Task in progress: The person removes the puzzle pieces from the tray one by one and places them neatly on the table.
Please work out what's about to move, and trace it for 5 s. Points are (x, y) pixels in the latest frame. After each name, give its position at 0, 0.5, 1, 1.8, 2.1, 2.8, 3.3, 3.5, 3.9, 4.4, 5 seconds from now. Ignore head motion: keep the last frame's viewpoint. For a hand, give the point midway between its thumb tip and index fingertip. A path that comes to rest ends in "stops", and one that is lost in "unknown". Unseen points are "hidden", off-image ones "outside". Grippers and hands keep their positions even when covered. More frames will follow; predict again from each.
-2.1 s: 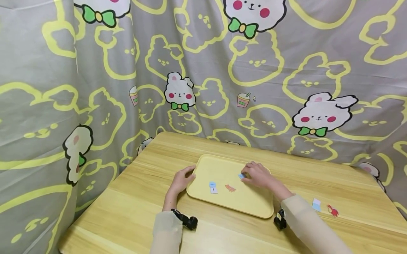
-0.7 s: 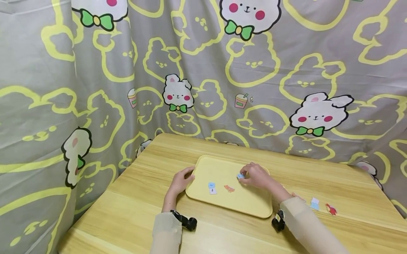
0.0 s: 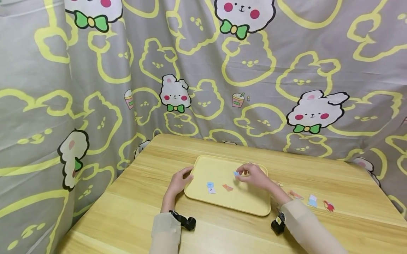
light blue puzzle piece: (237, 174) (238, 175) (243, 178) (254, 185) (259, 189) (275, 197) (285, 201) (289, 202) (295, 205) (296, 207) (296, 209)
right hand: (237, 177) (238, 178) (243, 181) (254, 188) (259, 191) (275, 199) (285, 203) (289, 205) (296, 207) (297, 210) (297, 212)

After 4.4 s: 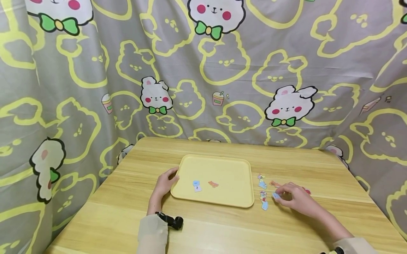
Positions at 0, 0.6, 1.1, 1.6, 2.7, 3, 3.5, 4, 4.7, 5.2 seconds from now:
right hand: (277, 199) (277, 201) (277, 202) (277, 202) (274, 195) (267, 192) (251, 187) (238, 186) (224, 185) (217, 186)

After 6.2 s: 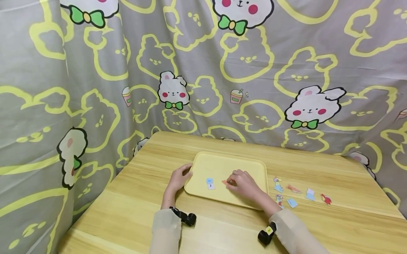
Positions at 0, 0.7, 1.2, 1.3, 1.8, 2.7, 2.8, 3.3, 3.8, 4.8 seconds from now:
orange puzzle piece: (226, 183) (225, 183) (225, 183) (225, 182) (224, 181) (232, 181) (233, 181) (243, 184) (254, 186) (275, 192)
right hand: (227, 185) (226, 186) (227, 186) (227, 186) (226, 185) (234, 186) (235, 186) (245, 188) (257, 191) (279, 199)

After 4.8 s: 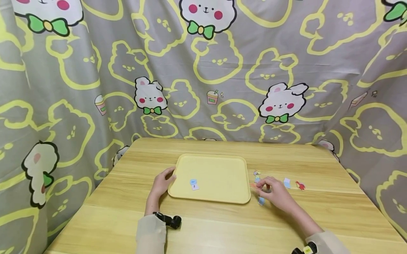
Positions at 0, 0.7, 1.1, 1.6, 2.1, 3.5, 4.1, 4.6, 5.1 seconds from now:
orange puzzle piece: (254, 185) (273, 189) (280, 191) (282, 193) (283, 194) stops
right hand: (257, 191) (277, 194) (284, 197) (286, 198) (288, 199) (285, 196) (268, 190) (253, 187) (238, 187)

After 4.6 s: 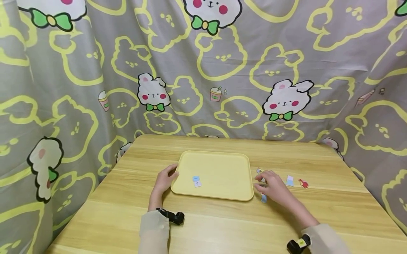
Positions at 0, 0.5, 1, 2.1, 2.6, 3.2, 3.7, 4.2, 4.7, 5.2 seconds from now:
right hand: (256, 184) (241, 185) (226, 184) (198, 186) (196, 184) (196, 184) (196, 184) (195, 182) (197, 180) (203, 180)

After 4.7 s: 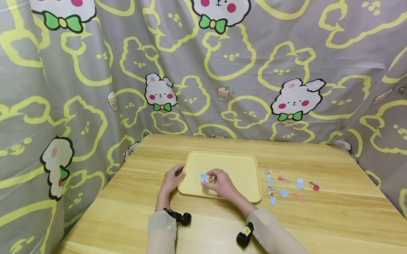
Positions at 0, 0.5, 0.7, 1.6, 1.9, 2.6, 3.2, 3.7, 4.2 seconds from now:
blue and white puzzle piece: (204, 178) (210, 177) (212, 177) (224, 176) (228, 177) (242, 176) (253, 177) (265, 179) (276, 183)
right hand: (204, 181) (210, 181) (212, 180) (224, 180) (229, 180) (243, 179) (254, 180) (266, 182) (277, 185)

